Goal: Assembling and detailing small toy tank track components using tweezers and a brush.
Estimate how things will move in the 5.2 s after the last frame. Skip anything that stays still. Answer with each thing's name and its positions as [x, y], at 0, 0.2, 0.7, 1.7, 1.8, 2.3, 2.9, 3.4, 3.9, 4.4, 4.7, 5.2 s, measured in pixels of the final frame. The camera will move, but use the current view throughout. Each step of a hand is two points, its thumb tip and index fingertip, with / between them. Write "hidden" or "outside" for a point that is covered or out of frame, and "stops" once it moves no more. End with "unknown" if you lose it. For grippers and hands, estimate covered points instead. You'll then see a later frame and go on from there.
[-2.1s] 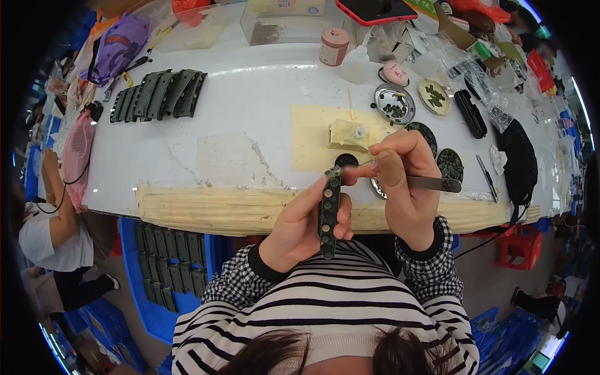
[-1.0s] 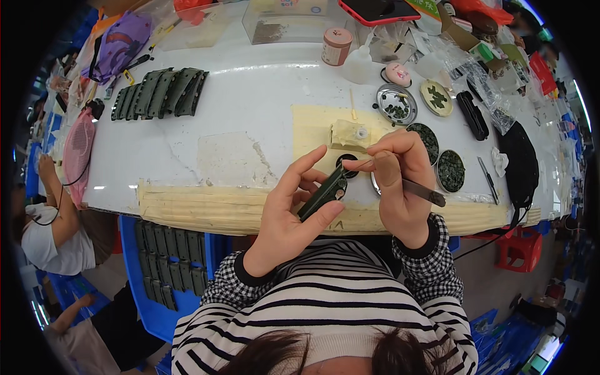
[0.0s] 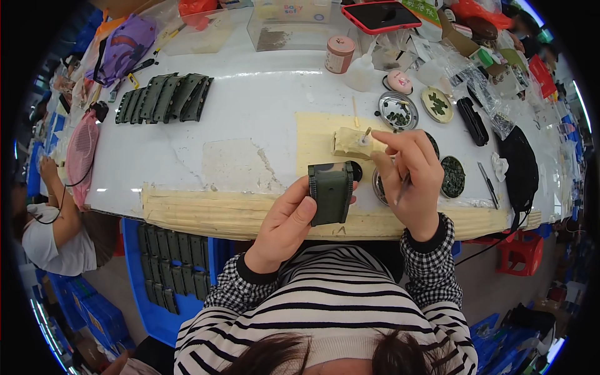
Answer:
curved dark green plastic tank part: [331, 193] [335, 197] [336, 197] [285, 171] [261, 151] [250, 129] [245, 137] stops
curved dark green plastic tank part: [166, 98] [166, 98] [166, 98] [166, 98] [166, 98] [166, 98] [168, 98] [235, 132] [325, 195] [320, 199] [322, 201] [346, 198]
metal tweezers: [404, 186] [403, 225] [395, 233] [424, 223] [416, 220] [407, 214] [409, 219] [401, 222] [424, 200] [440, 184] [436, 170] [418, 228]
left hand: [310, 199]/[336, 170] [312, 207]/[335, 178] [317, 211]/[332, 180] [272, 155]/[285, 132] [276, 154]/[257, 120] [258, 136]/[241, 104] [174, 101]/[161, 102] [231, 154]/[212, 143] [282, 182]/[318, 159] [314, 185]/[319, 166] [319, 189]/[316, 158] [346, 187]/[355, 196]
right hand: [374, 156]/[377, 138] [363, 188]/[366, 172] [362, 194]/[363, 175] [382, 185]/[391, 171] [379, 187]/[384, 176] [375, 191]/[376, 185] [379, 194]/[380, 188] [356, 212]/[369, 171] [384, 243]/[373, 186] [425, 173]/[421, 163] [419, 163]/[416, 166] [375, 219]/[382, 196]

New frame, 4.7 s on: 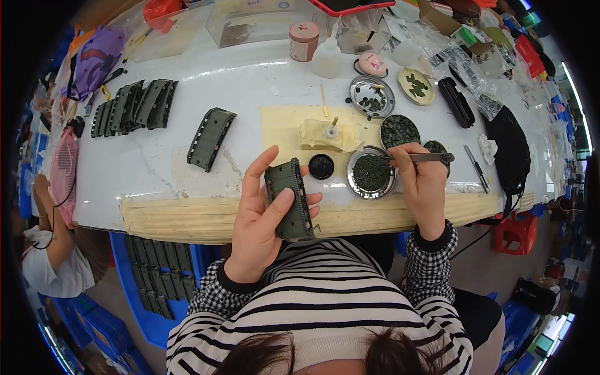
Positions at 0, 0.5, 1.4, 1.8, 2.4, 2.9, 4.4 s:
curved dark green plastic tank part: [290, 201] [313, 197] [305, 207] [304, 206] [303, 205] [303, 204] [251, 186]
metal tweezers: [417, 157] [396, 225] [357, 243] [355, 242] [356, 241] [356, 240] [392, 192]
left hand: [286, 188]/[283, 155] [315, 183]/[327, 192] [300, 178]/[322, 188] unknown
right hand: [398, 151]/[395, 153] [348, 218]/[353, 192] [322, 239]/[324, 207] [322, 238]/[324, 207] [322, 237]/[323, 204] [320, 237]/[322, 203] [361, 180]/[352, 174]

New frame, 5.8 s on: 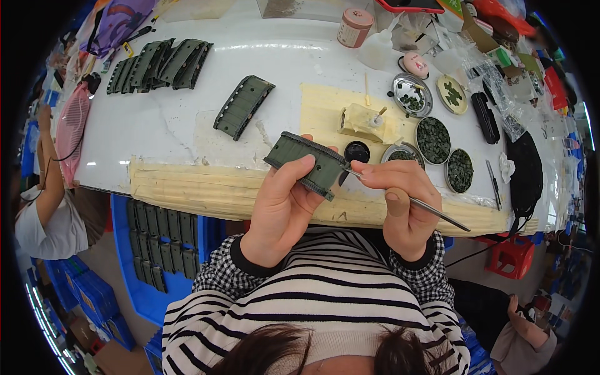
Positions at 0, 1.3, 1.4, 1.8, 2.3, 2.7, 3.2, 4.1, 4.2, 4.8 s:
curved dark green plastic tank part: [307, 165] [314, 173] [313, 173] [314, 172] [316, 171] [317, 172] [319, 172] [301, 132] [301, 132] [318, 166]
metal tweezers: [409, 199] [406, 233] [406, 234] [407, 231] [407, 231] [404, 231] [405, 230] [422, 233] [422, 232] [448, 172]
left hand: [305, 158]/[310, 138] [305, 171]/[313, 136] [306, 172]/[311, 137] [307, 171]/[312, 137] [309, 168]/[317, 136] [310, 168]/[316, 139] [312, 168]/[316, 139] [254, 121]/[317, 124] [255, 120]/[318, 124] [319, 167]/[317, 130]
right hand: [377, 187]/[367, 177] [375, 218]/[372, 206] [375, 218]/[372, 206] [377, 214]/[373, 204] [375, 221]/[374, 202] [381, 215]/[374, 198] [386, 213]/[376, 196] [407, 239]/[395, 203] [407, 236]/[395, 202] [431, 158]/[428, 155]

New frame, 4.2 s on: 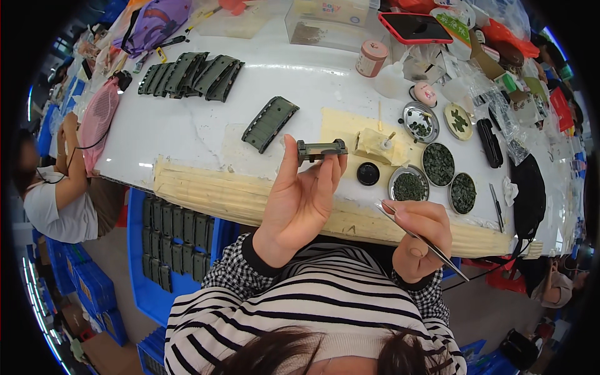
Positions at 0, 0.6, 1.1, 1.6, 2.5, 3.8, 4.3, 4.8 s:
curved dark green plastic tank part: [322, 150] [334, 182] [350, 194] [358, 202] [361, 204] [328, 179] stops
metal tweezers: [422, 241] [451, 193] [444, 222] [403, 248] [401, 244] [419, 231] [408, 229] [407, 228]
left hand: [282, 136]/[336, 144] [334, 182]/[335, 150] [347, 181]/[358, 184] [354, 185]/[360, 202] [350, 181]/[365, 193] [314, 165]/[327, 153] [323, 166]/[334, 159] [324, 166]/[335, 159]
right hand: [408, 244]/[399, 214] [435, 180]/[433, 178] [413, 205]/[419, 192] [364, 246]/[375, 211] [367, 233]/[374, 206] [403, 223]/[388, 210] [389, 218]/[373, 209] [385, 218]/[372, 208]

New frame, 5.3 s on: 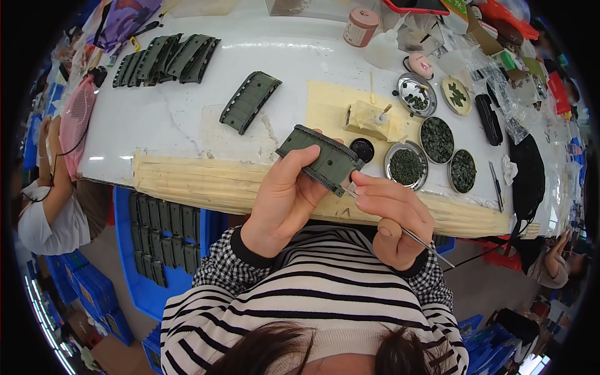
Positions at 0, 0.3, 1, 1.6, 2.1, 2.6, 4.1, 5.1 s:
curved dark green plastic tank part: [320, 159] [321, 159] [322, 158] [318, 123] [327, 124] [346, 142] [337, 149] [335, 130]
metal tweezers: [400, 228] [399, 231] [400, 231] [444, 218] [433, 225] [435, 219] [423, 224] [446, 210]
left hand: [311, 147]/[323, 132] [311, 147]/[321, 131] [311, 145]/[322, 130] [273, 111]/[333, 117] [282, 111]/[340, 125] [295, 123]/[342, 113] [307, 132]/[328, 100] [289, 116]/[353, 120]
right hand: [367, 215]/[361, 198] [365, 221]/[362, 201] [364, 226]/[364, 200] [459, 238]/[416, 189] [436, 236]/[409, 187] [418, 211]/[412, 176] [387, 211]/[389, 186] [441, 217]/[430, 165]

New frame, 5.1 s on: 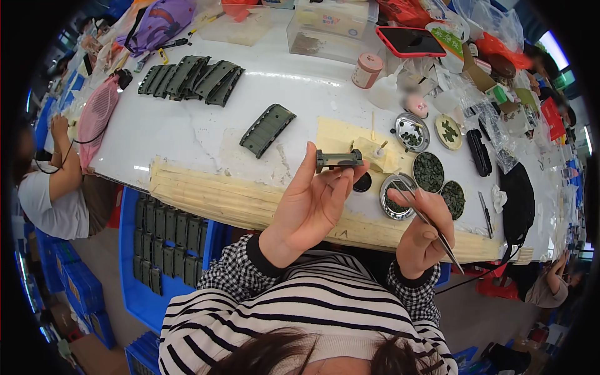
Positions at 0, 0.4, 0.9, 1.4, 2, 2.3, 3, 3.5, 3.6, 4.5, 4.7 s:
curved dark green plastic tank part: [339, 160] [349, 169] [356, 177] [366, 259] [351, 209] [350, 204] [349, 205] [350, 205] [349, 205] [351, 211] [351, 212]
metal tweezers: [429, 225] [416, 208] [408, 202] [416, 248] [431, 180] [425, 181] [449, 183] [435, 218] [431, 223] [386, 240] [383, 240]
tiny dark green plastic fitting: hidden hidden hidden hidden hidden hidden hidden hidden [391, 190] [375, 188] [373, 188]
left hand: [302, 145]/[355, 153] [316, 151]/[360, 160] [322, 161]/[352, 163] [342, 259]/[366, 228] [352, 231]/[361, 189] [351, 224]/[357, 187] [345, 227]/[353, 187] [350, 225]/[356, 186] [348, 225]/[354, 186] [346, 229]/[347, 197] [346, 229]/[349, 197]
right hand: [424, 230]/[416, 189] [376, 202]/[396, 197] [365, 191]/[391, 187] [384, 269]/[406, 237] [427, 174]/[431, 173] [426, 173]/[431, 172] [437, 176]/[441, 167] [400, 198]/[401, 184] [393, 200]/[395, 187] [385, 203]/[386, 185] [385, 204]/[385, 186]

